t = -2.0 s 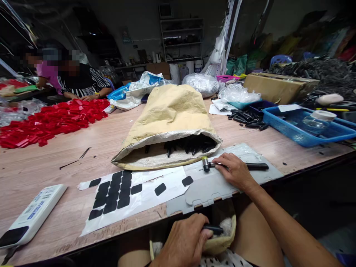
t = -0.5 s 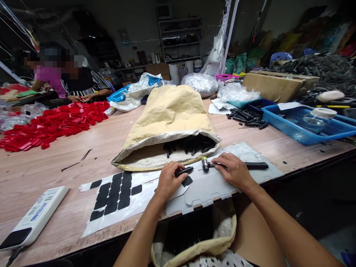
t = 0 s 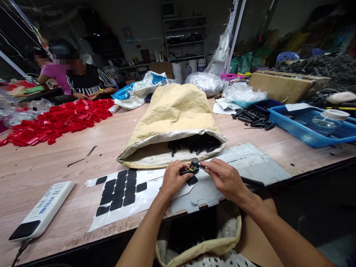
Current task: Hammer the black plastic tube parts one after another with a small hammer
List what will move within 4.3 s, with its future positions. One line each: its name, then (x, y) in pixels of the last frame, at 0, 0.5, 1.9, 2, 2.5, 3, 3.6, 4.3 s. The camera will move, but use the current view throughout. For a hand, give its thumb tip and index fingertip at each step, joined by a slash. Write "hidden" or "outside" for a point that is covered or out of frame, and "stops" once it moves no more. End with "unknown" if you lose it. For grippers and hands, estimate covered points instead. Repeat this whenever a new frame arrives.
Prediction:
small hammer with black handle: (225, 174) (227, 170) (242, 166) (241, 166) (242, 166) (242, 166) (242, 166) (226, 180)
black plastic tube: (172, 151) (172, 151) (172, 151) (172, 151) (172, 151) (173, 148) (192, 172) (189, 172)
left hand: (191, 175)/(191, 170) (191, 174)/(191, 170) (191, 176)/(192, 171) (194, 176)/(194, 173) (197, 239)/(199, 233) (176, 147)/(172, 151) (193, 174)/(192, 171) (192, 176)/(191, 172)
right hand: (209, 167)/(200, 162) (211, 166)/(201, 160) (223, 164)/(219, 161) (223, 164)/(219, 161) (223, 164)/(220, 161) (223, 164)/(220, 162) (223, 164)/(219, 161) (209, 170)/(200, 165)

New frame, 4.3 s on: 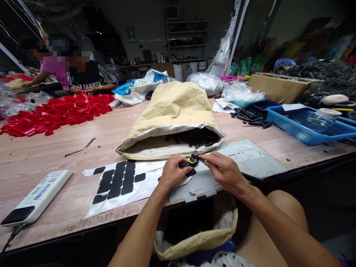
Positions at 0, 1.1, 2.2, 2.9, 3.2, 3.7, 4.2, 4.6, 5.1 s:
small hammer with black handle: (224, 169) (239, 160) (240, 160) (240, 160) (240, 160) (240, 160) (226, 167) (228, 166) (239, 160)
left hand: (190, 168)/(190, 164) (188, 169)/(188, 164) (177, 143)/(176, 144) (188, 163)/(181, 158) (177, 164)/(190, 158) (190, 167)/(190, 163) (187, 168)/(188, 165) (186, 169)/(188, 166) (185, 170)/(186, 164)
right hand: (207, 161)/(199, 156) (221, 157)/(215, 154) (221, 157)/(216, 154) (221, 158)/(216, 155) (221, 158)/(216, 155) (221, 157)/(216, 155) (208, 160)/(197, 154) (208, 161)/(199, 155) (221, 157)/(215, 155)

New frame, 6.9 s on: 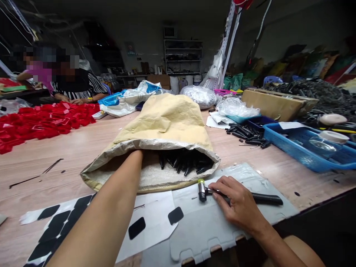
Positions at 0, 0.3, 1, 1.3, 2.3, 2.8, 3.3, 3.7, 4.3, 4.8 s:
small hammer with black handle: (238, 195) (238, 195) (240, 197) (240, 197) (244, 210) (219, 239) (244, 216) (242, 200) stops
right hand: (217, 192)/(209, 187) (216, 192)/(210, 187) (216, 192)/(210, 187) (217, 193)/(210, 187) (216, 198)/(207, 189) (197, 217)/(182, 205) (213, 198)/(204, 187) (216, 194)/(210, 188) stops

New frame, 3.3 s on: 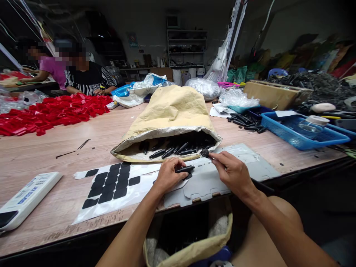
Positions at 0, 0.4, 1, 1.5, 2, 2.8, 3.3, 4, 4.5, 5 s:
small hammer with black handle: (236, 171) (236, 166) (236, 166) (236, 166) (236, 165) (236, 166) (236, 165) (218, 176) (233, 168) (238, 166)
black plastic tube: (157, 154) (157, 154) (157, 154) (157, 154) (157, 154) (158, 154) (188, 168) (183, 168) (187, 169) (186, 169)
left hand: (185, 174)/(185, 169) (184, 174)/(183, 168) (186, 174)/(185, 168) (186, 175)/(187, 167) (191, 180)/(193, 175) (158, 155)/(157, 153) (190, 172)/(189, 168) (186, 172)/(189, 172) (186, 172)/(188, 170) (186, 173)/(187, 168)
right hand: (214, 162)/(207, 156) (216, 164)/(212, 160) (216, 163)/(212, 160) (217, 164)/(212, 160) (216, 163)/(212, 160) (217, 163)/(212, 160) (217, 162)/(212, 159) (201, 168)/(193, 163) (213, 162)/(206, 156) (218, 162)/(214, 159)

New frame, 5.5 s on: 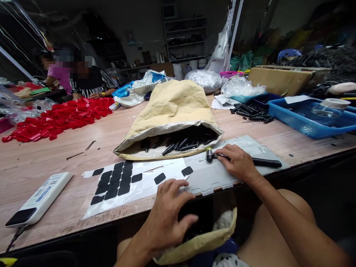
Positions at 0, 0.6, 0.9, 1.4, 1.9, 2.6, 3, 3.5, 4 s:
small hammer with black handle: (242, 159) (242, 159) (242, 158) (223, 168) (228, 168) (242, 161) stops
black plastic tube: (169, 150) (178, 154) (188, 162) (188, 164) (187, 164) (204, 198) hidden hidden hidden
left hand: (191, 209)/(193, 195) (178, 157)/(176, 155) (188, 167)/(187, 163) (188, 168)/(187, 165) (188, 167)/(187, 165) (201, 203)/(200, 197) (195, 216)/(198, 215) (158, 134)/(151, 139) unknown
right hand: (220, 156)/(215, 153) (220, 156)/(216, 153) (220, 155)/(215, 152) (201, 162)/(192, 155) (209, 160)/(201, 154) (219, 156)/(214, 152) stops

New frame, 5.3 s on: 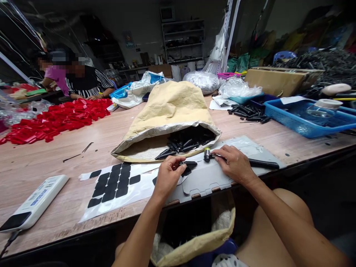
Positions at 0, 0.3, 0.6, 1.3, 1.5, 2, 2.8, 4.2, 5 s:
small hammer with black handle: (239, 160) (239, 161) (239, 160) (218, 171) (223, 169) (235, 163) (239, 161) (239, 161) (220, 172)
black plastic tube: (188, 164) (187, 163) (187, 164) (185, 166) (186, 165) (186, 168) (203, 210) hidden hidden
black plastic tube: (169, 154) (169, 154) (169, 154) (169, 154) (169, 154) (169, 154) (169, 154) (185, 165) (182, 165)
left hand: (187, 165)/(188, 160) (189, 168)/(187, 162) (187, 169)/(186, 164) (184, 168)/(187, 166) (184, 168)/(187, 165) (183, 171)/(185, 166) (196, 211)/(200, 205) (186, 169)/(185, 164) (185, 169)/(187, 165)
right hand: (217, 156)/(212, 153) (217, 157)/(212, 153) (218, 155)/(212, 152) (198, 163)/(189, 156) (199, 161)/(192, 155) (213, 155)/(208, 151) (217, 157)/(212, 153) (217, 156)/(212, 153) (199, 163)/(190, 157)

